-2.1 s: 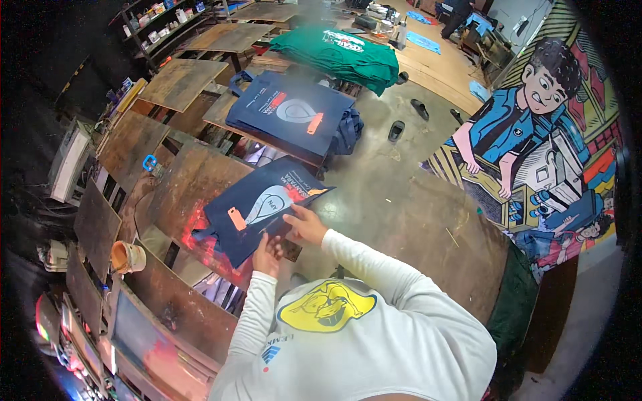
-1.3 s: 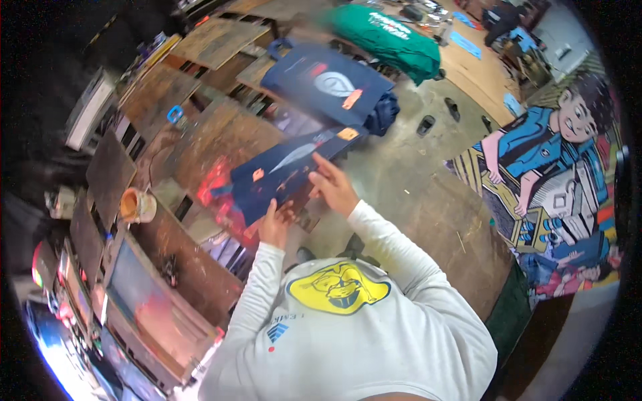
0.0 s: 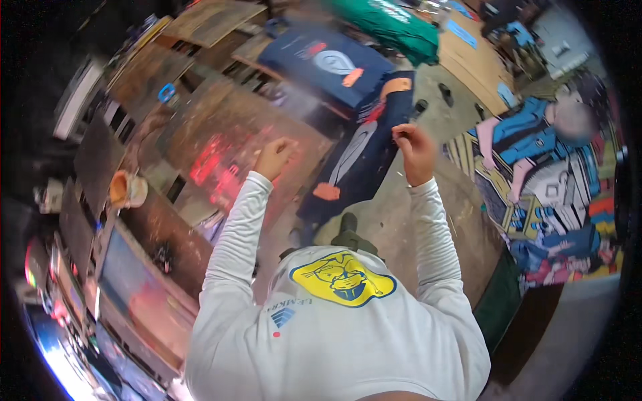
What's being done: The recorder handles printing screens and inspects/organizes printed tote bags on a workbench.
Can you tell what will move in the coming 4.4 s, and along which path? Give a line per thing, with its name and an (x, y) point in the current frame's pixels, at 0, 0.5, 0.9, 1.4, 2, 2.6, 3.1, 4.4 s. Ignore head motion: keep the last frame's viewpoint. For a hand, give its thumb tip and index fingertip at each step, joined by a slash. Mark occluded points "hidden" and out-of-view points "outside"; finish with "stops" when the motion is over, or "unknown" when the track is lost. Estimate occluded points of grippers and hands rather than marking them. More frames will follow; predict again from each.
navy tote bag with white drop logo and two orange tape patches: (356, 150) (432, 140) (439, 143) (421, 144) (402, 144) (436, 135) (427, 120) (418, 140)
left hand: (291, 143)/(295, 144) (371, 137)/(372, 142) (387, 131)/(385, 129) (393, 128)/(392, 126) (396, 119)/(391, 116) (418, 120)/(419, 120) (410, 120)/(417, 116) (372, 133)/(373, 129)
right hand: (398, 136)/(395, 130) (464, 156)/(465, 149) (480, 156)/(480, 150) (457, 158)/(461, 149) (445, 174)/(444, 174) (436, 205)/(424, 199) (454, 174)/(434, 166) (468, 162)/(461, 152)

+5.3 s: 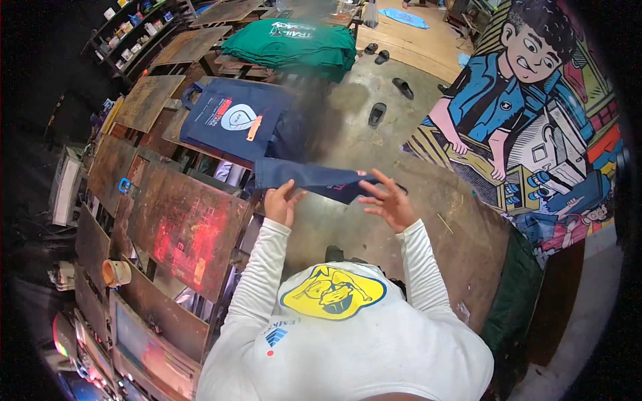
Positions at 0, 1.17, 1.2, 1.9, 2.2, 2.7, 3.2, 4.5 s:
navy tote bag with white drop logo and two orange tape patches: (316, 179) (305, 185) (304, 186) (269, 208) (279, 214) (292, 241) (306, 221) (310, 218)
left hand: (290, 181)/(290, 183) (311, 195)/(318, 197) (311, 194)/(319, 195) (276, 240)/(279, 221) (242, 236)/(257, 225) (242, 235)/(255, 235) (243, 221)/(256, 205) (256, 229)/(260, 203)
right hand: (393, 179)/(373, 172) (337, 215)/(332, 183) (337, 214)/(332, 183) (320, 218)/(312, 194) (327, 224)/(317, 209) (357, 249)/(348, 248) (376, 223)/(377, 210) (372, 221)/(361, 202)

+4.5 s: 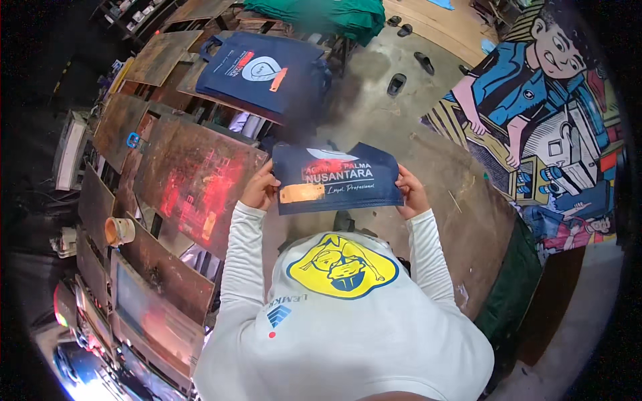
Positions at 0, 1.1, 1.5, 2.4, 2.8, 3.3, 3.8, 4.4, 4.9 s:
navy tote bag with white drop logo and two orange tape patches: (335, 172) (334, 161) (275, 192) (234, 399) outside outside outside outside outside
left hand: (277, 180)/(283, 154) (259, 160)/(274, 149) (197, 231)/(205, 210) outside outside outside outside outside outside
right hand: (399, 181)/(388, 161) (400, 153)/(389, 135) (348, 152)/(324, 140) (218, 363)/(205, 369) (202, 380)/(199, 386) (191, 388)/(188, 394) outside outside outside

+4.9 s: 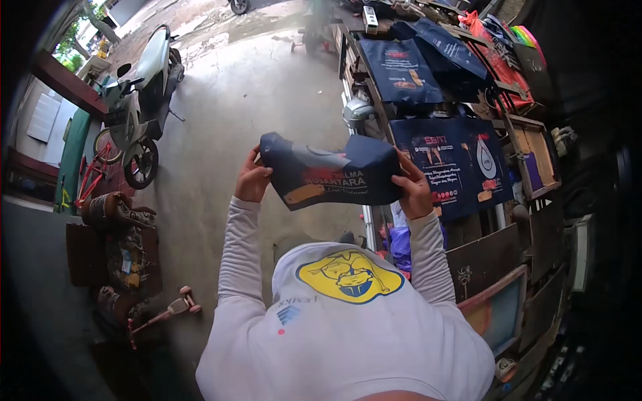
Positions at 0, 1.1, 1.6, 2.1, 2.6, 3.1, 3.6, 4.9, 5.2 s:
navy tote bag with white drop logo and two orange tape patches: (329, 168) (351, 117) (331, 98) (339, 80) (367, 101) (411, 152) (454, 189) (481, 170) (482, 171)
left hand: (269, 169)/(267, 142) (324, 71)/(334, 67) (339, 77)/(345, 74) (329, 65)/(338, 61) (339, 50)/(360, 49) (383, 95)/(404, 86) (443, 117)/(448, 122) (458, 129)/(464, 128) (457, 129)/(462, 128)
right hand: (395, 181)/(394, 151) (377, 185)/(389, 174) (368, 177)/(379, 170) (343, 178)/(341, 173) (387, 175)/(380, 161) (458, 242)/(457, 229) (498, 242)/(500, 229) (491, 220)/(491, 218) (486, 216)/(489, 216)

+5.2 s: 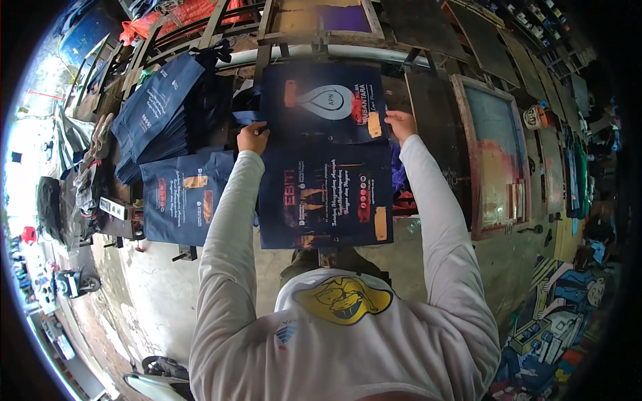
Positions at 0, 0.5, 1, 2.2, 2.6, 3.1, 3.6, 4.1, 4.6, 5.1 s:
left hand: (265, 132)/(263, 122) (264, 136)/(263, 122) (262, 138)/(259, 124) (271, 150)/(276, 144) (278, 148)/(281, 143) (279, 146)/(281, 142) (330, 173)/(333, 165) (442, 337)/(449, 330) (466, 357)/(480, 346) (522, 320)/(524, 318)
right hand: (386, 118)/(384, 113) (384, 120)/(384, 115) (383, 126)/(384, 122) (320, 142)/(315, 126) (320, 151)/(317, 131) (335, 183)/(336, 169) (407, 300)/(401, 277) (457, 349)/(460, 338) (486, 348)/(487, 334) (536, 314)/(532, 304)

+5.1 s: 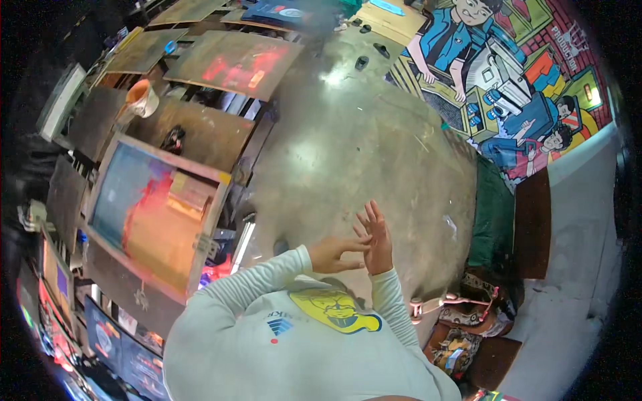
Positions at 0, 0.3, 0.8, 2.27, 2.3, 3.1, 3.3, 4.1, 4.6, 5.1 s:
navy tote bag with white drop logo and one orange tape patch: (283, 12) (283, 12) (283, 12) (290, 14) (289, 15) (291, 13) (292, 13) (302, 18) (306, 17) (300, 28)
left hand: (361, 270)/(372, 250) (367, 192)/(373, 183) (383, 92)/(382, 89) (304, 36)/(302, 38) (305, 35)/(302, 38) (309, 27)/(302, 30) (309, 24)/(302, 28) (318, 31)/(312, 34) (329, 17)/(322, 17) (305, 40)/(297, 46)
right hand: (386, 220)/(375, 203) (399, 175)/(390, 169) (412, 99)/(405, 97) (346, 9)/(343, 12) (345, 7)/(341, 9) (341, 2)/(337, 4) (344, 3)/(340, 5) (340, 15)/(336, 15) (340, 13)/(336, 8) (320, 14)/(317, 13)

